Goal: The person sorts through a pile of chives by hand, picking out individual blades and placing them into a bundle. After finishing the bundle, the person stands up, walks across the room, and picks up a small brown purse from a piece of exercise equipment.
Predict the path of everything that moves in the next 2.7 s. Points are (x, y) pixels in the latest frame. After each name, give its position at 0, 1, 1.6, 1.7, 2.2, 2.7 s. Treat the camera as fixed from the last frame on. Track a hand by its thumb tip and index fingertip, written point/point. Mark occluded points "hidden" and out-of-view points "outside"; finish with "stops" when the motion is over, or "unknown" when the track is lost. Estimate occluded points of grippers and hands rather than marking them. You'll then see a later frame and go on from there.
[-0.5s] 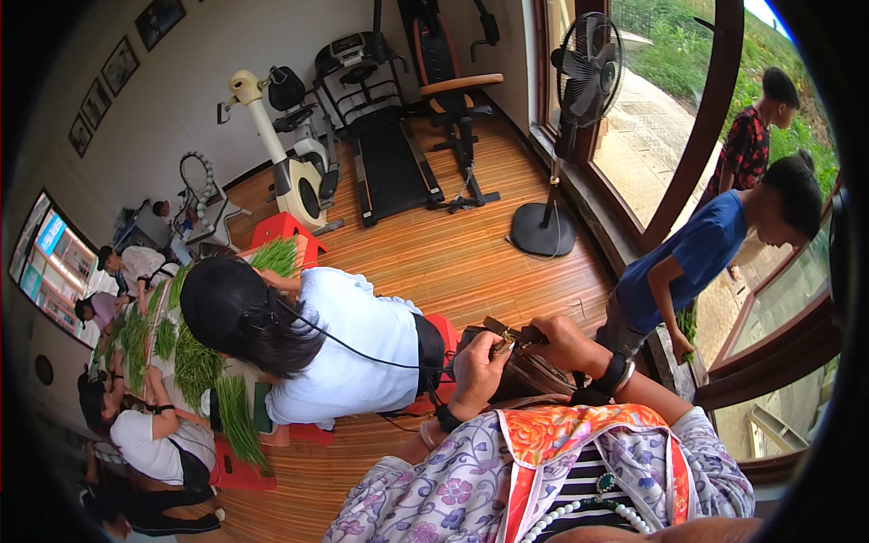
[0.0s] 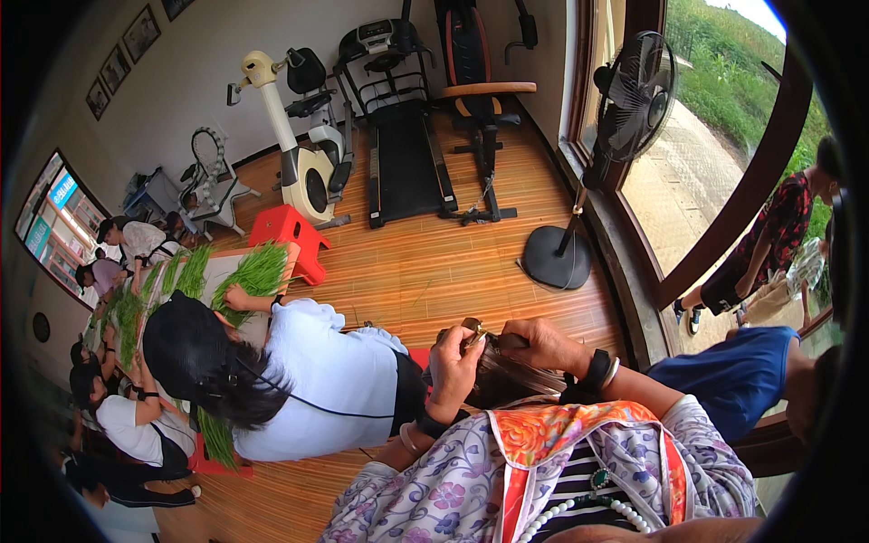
small brown purse with strap: (505, 372) (424, 200) (357, 158) (341, 151) (282, 85) (253, 110)
left hand: (480, 337)/(472, 336) (379, 198)/(380, 203) (340, 227)/(339, 233) (334, 226)/(332, 232) (318, 208)/(319, 217) (301, 234)/(303, 242)
right hand: (506, 347)/(509, 339) (466, 181)/(460, 183) (372, 41)/(360, 41) (349, 37)/(336, 37) (272, 67)/(262, 67) (221, 76)/(216, 80)

